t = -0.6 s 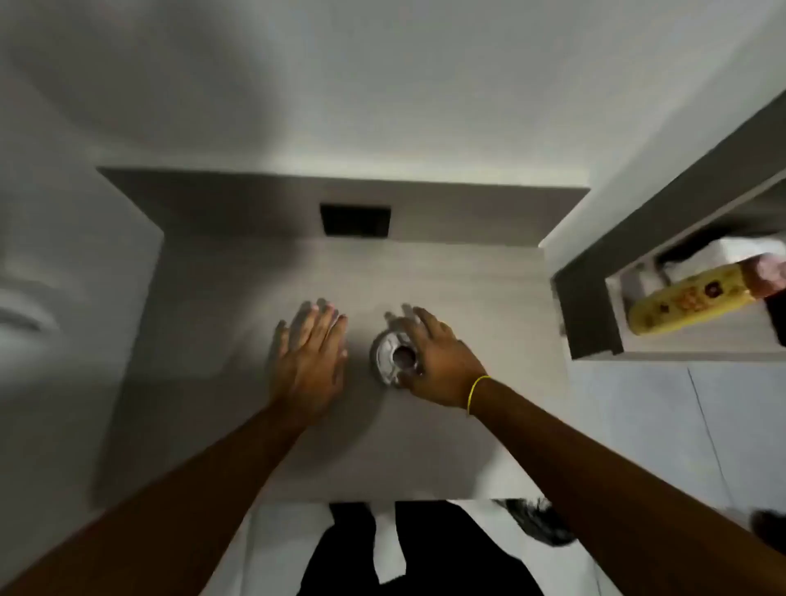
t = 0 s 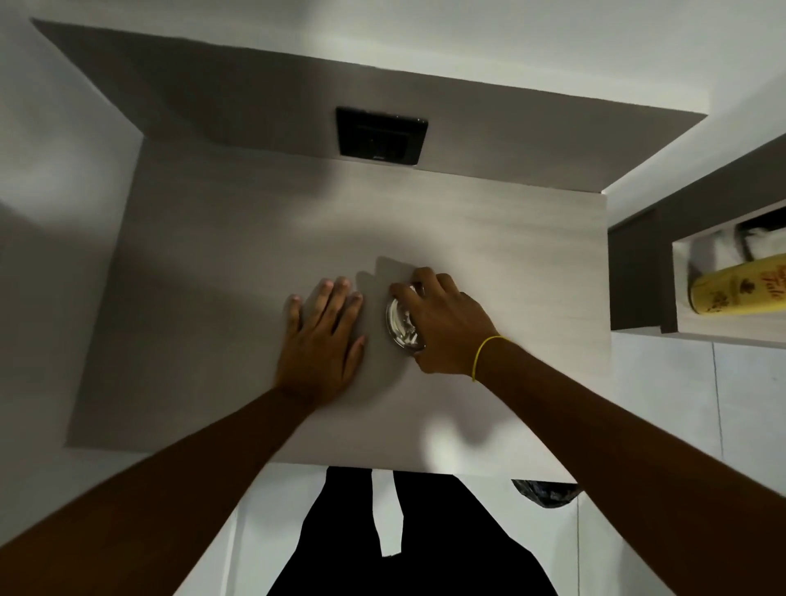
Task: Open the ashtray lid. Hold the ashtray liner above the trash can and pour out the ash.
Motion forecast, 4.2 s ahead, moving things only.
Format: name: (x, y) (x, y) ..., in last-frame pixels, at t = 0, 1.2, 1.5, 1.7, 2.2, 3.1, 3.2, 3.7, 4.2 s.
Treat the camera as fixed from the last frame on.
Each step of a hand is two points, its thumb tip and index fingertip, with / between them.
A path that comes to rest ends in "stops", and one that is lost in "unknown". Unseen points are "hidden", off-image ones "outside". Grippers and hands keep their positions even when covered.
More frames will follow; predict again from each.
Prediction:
steel ashtray lid with center hole: (415, 320) (484, 284) (491, 284) stops
round steel ashtray liner bowl: hidden (418, 317) (418, 317) (419, 318) (592, 402) (616, 483) (609, 479) (582, 469) (579, 466)
left hand: (360, 335)/(351, 293) (358, 336)/(352, 293) (355, 337)/(352, 294) (357, 340)/(357, 301) (532, 486)/(577, 454) (553, 473)/(595, 456) stops
right hand: (423, 362)/(399, 291) (469, 317)/(482, 252) (454, 310)/(478, 297) (444, 333)/(448, 319) (599, 425)/(619, 404) (617, 498)/(643, 455) (612, 492)/(628, 446) (588, 481)/(597, 444) (579, 480)/(597, 446)

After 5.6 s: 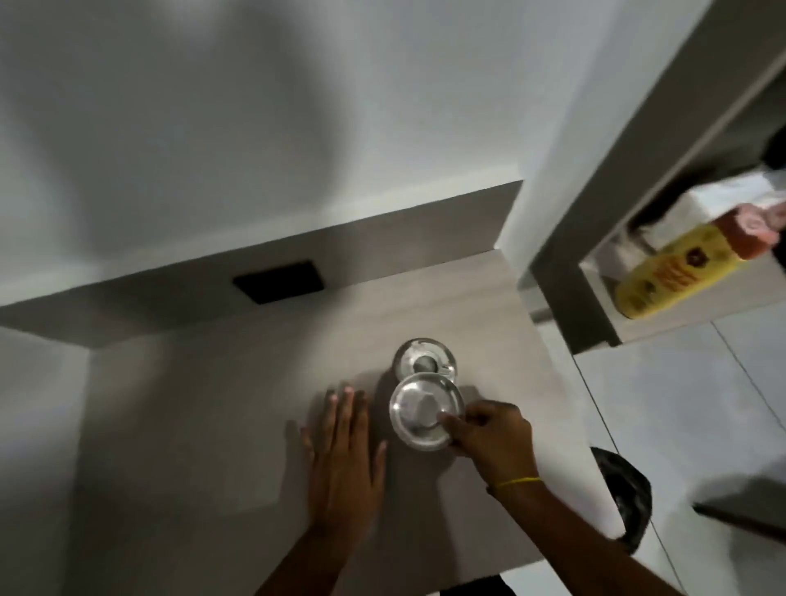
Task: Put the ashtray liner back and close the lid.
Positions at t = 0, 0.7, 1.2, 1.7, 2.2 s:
steel ashtray lid with center hole: (425, 364) (425, 364) (418, 369) (373, 406) (365, 414)
round steel ashtray liner bowl: (426, 410) (377, 407) (363, 412) (363, 412) hidden
left hand: (380, 443)/(361, 401) (336, 438)/(317, 402) (325, 441)/(307, 407) stops
right hand: (442, 421)/(459, 439) (404, 399)/(421, 420) (400, 406)/(391, 354) (351, 444)/(353, 372) (350, 449)/(338, 389)

